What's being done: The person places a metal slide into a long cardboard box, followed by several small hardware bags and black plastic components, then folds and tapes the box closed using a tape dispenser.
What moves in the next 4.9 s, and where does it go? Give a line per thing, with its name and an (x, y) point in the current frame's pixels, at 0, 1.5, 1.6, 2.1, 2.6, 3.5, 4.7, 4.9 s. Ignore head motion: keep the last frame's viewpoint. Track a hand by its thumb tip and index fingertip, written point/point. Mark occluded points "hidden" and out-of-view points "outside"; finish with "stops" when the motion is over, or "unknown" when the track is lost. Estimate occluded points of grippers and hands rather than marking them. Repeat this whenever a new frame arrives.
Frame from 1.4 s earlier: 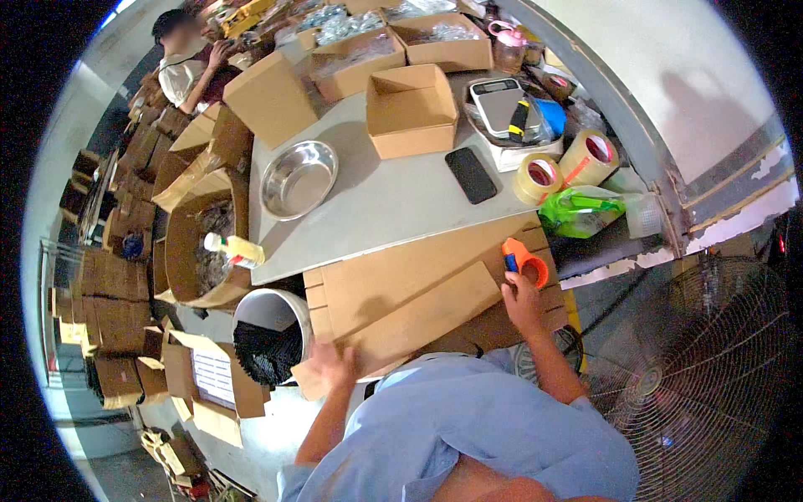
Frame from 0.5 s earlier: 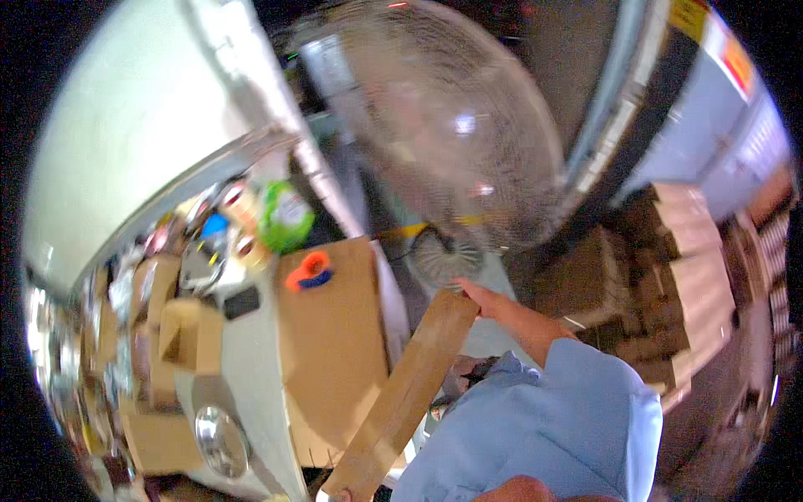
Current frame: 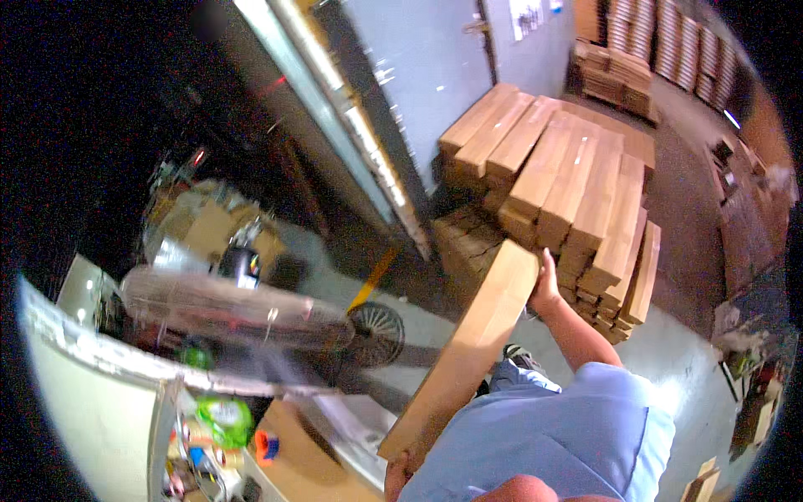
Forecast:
orange and blue tape dispenser: (265, 447) (265, 447) (265, 447) (265, 447) (268, 463) outside stops
foldable slotted cardboard box blank: (307, 464) (307, 464) (307, 464) (307, 464) (307, 464) (337, 483) (315, 500) (317, 494)
left hand: (410, 452)/(404, 441) (473, 426)/(469, 430) (449, 412)/(446, 416) outside outside outside outside outside
right hand: (548, 249)/(516, 253) (508, 313)/(509, 312) (497, 313)/(500, 310) (366, 408)/(361, 406) (288, 452)/(287, 454) (286, 411)/(288, 401) (274, 473)/(271, 478) (289, 456)/(278, 464)

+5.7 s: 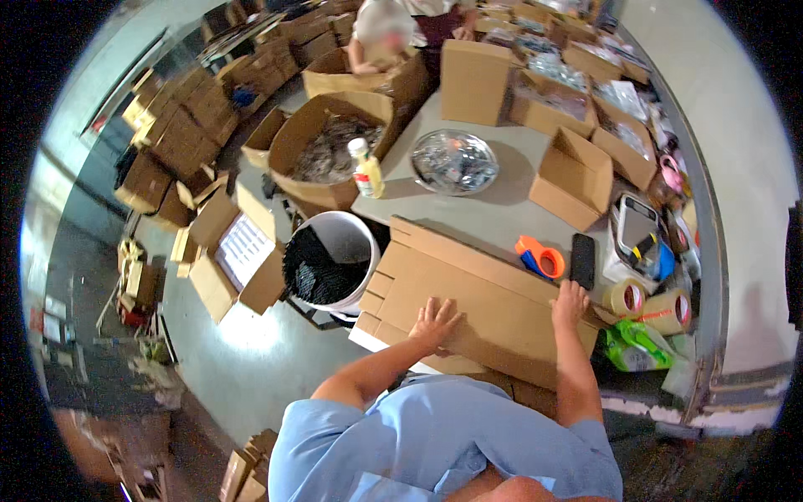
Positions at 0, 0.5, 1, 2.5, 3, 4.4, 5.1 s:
bunch of black rods: hidden hidden hidden (430, 273) (463, 285) (452, 288) (452, 288)
white metal drawer slide: hidden hidden hidden hidden (246, 284) (459, 284) (456, 278)
left hand: (443, 353)/(463, 314) (416, 296)/(413, 284) (358, 279)/(355, 277) (454, 324)/(459, 315) (251, 286)/(246, 291) (417, 277)/(412, 253) (436, 177)/(431, 170)
right hand: (555, 301)/(565, 285) (464, 354)/(481, 314) (474, 366)/(497, 318) (478, 310)/(482, 303) (482, 312)/(499, 295) (512, 321)/(545, 311) (493, 176)/(501, 170)

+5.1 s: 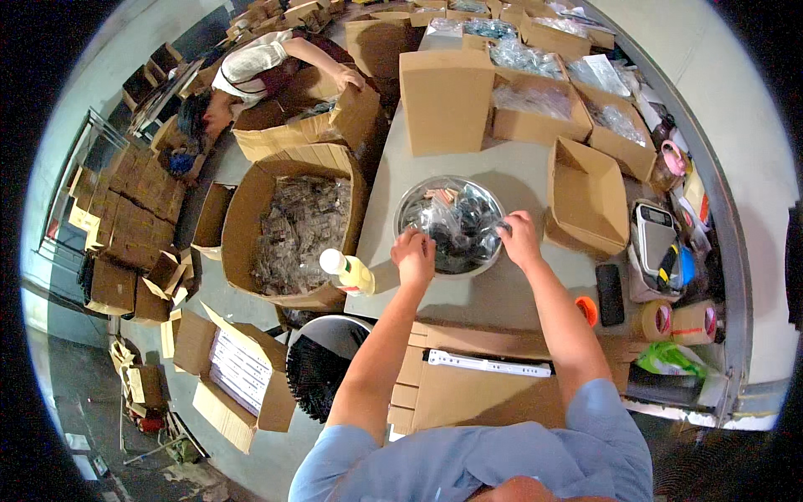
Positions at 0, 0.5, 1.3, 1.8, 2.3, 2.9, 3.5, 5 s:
clear bag of black plastic parts: (439, 235) (437, 228) (567, 388) (569, 378) stops
clear bag of black plastic parts: (483, 228) (472, 238) (586, 396) (590, 382) (595, 377) (598, 372) hidden hidden
bunch of black wire hooks: hidden hidden hidden hidden hidden (443, 203) (443, 216) (458, 193)
left hand: (433, 245)/(424, 236) (417, 254)/(415, 246) (562, 366)/(557, 361) (541, 396)/(564, 383) (463, 423)/(486, 406) (471, 409)/(494, 385) (492, 393)/(491, 364) (488, 391)/(495, 376)
right hand: (500, 227)/(508, 216) (461, 204)/(467, 203) (583, 374)/(584, 372) (595, 354)/(597, 350) (578, 369)/(592, 356) (588, 356)/(601, 356) (462, 238)/(470, 226) (462, 204)/(471, 206)

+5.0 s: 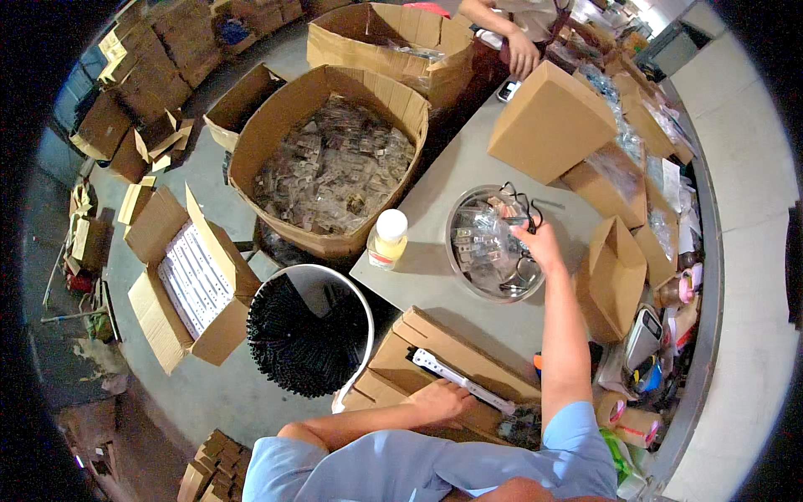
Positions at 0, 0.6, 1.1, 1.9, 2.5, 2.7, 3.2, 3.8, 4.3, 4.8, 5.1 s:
foldable slotted cardboard box blank: (462, 389) (463, 392) (475, 390) (475, 390) (475, 390) (475, 390) (475, 390) (475, 390) (482, 389) (482, 402) (481, 403)
bunch of black wire hooks: (522, 216) (528, 254) (576, 346) (519, 451) (491, 446) (489, 436) (498, 439) (539, 443) (533, 426) stops
left hand: (457, 411)/(468, 400) (459, 409)/(469, 397) (469, 405)/(469, 390) (474, 449)/(474, 444) (455, 440)/(460, 424) (452, 422)/(455, 398) (453, 427)/(475, 411) (418, 435)/(459, 421) (428, 400)/(446, 376) (431, 416)/(445, 393) unknown
right hand: (516, 225)/(521, 231) (523, 253)/(531, 250) (557, 342)/(570, 349) (504, 435)/(507, 429) (495, 421)/(497, 423) (504, 425)/(497, 421) (491, 422)/(488, 418) (519, 432)/(522, 424) (531, 429)/(531, 417) (533, 435)/(533, 430) (533, 432)/(539, 429)

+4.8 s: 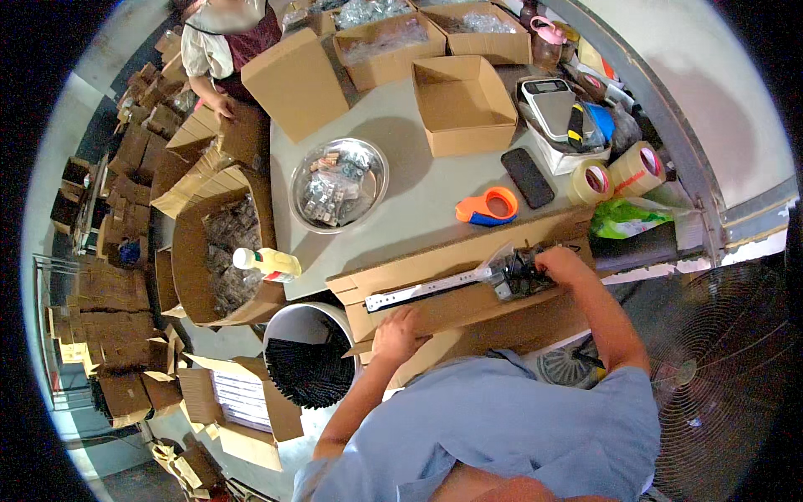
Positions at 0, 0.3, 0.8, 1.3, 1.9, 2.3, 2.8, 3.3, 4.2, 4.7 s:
foldable slotted cardboard box blank: (467, 289) (465, 290) (462, 292) (445, 290) (448, 304) (459, 297) (453, 298) (452, 291) (465, 293) (465, 298)
steel bowl: (339, 184) (339, 184) (339, 184) (339, 184) (416, 231) (421, 316) (451, 237) (373, 184) stops
bunch of small hardware bags: (335, 188) (335, 188) (335, 188) (335, 188) (413, 238) (421, 272) (430, 309) (436, 307) stops
right hand: (547, 272)/(543, 268) (535, 270)/(536, 263) (516, 291)/(513, 258) (381, 202)/(382, 211) (472, 243)/(469, 231) (475, 308)/(466, 271) (513, 238)/(513, 219) (426, 202)/(440, 195) (485, 265)/(487, 229) (507, 303)/(501, 277)

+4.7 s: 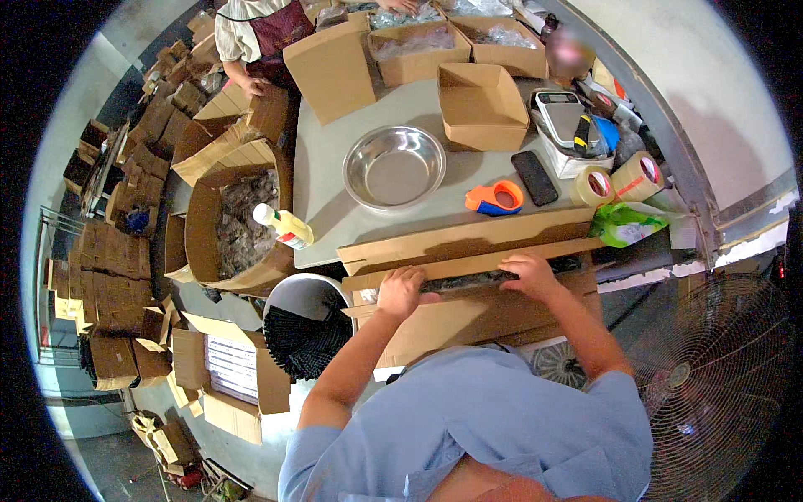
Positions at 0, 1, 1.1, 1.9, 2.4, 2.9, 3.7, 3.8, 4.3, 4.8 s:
orange and blue tape dispenser: (496, 197) (503, 183) (512, 176) (569, 309) (562, 331) (442, 295) (460, 326) (485, 290) (492, 294) (492, 294)
foldable slotted cardboard box blank: (467, 282) (477, 281) (479, 281) (479, 283) (473, 287) (461, 285) (454, 286) (454, 283) (437, 295) (432, 297)
left hand: (434, 300)/(423, 271) (524, 293)/(533, 263) (526, 294)/(536, 263) (534, 291)/(537, 265) (551, 278)/(553, 244) (416, 310)/(423, 281) (435, 304)/(429, 266) (446, 301)/(439, 259) (415, 307)/(384, 301) (400, 293)/(375, 308)
right hand: (506, 292)/(502, 266) (513, 217)/(511, 198) (521, 209)/(520, 187) (566, 307)/(560, 285) (563, 326)/(559, 312) (446, 284)/(444, 271) (459, 316)/(462, 310) (476, 295)/(481, 281) (428, 280)/(418, 265) (377, 295)/(369, 292)

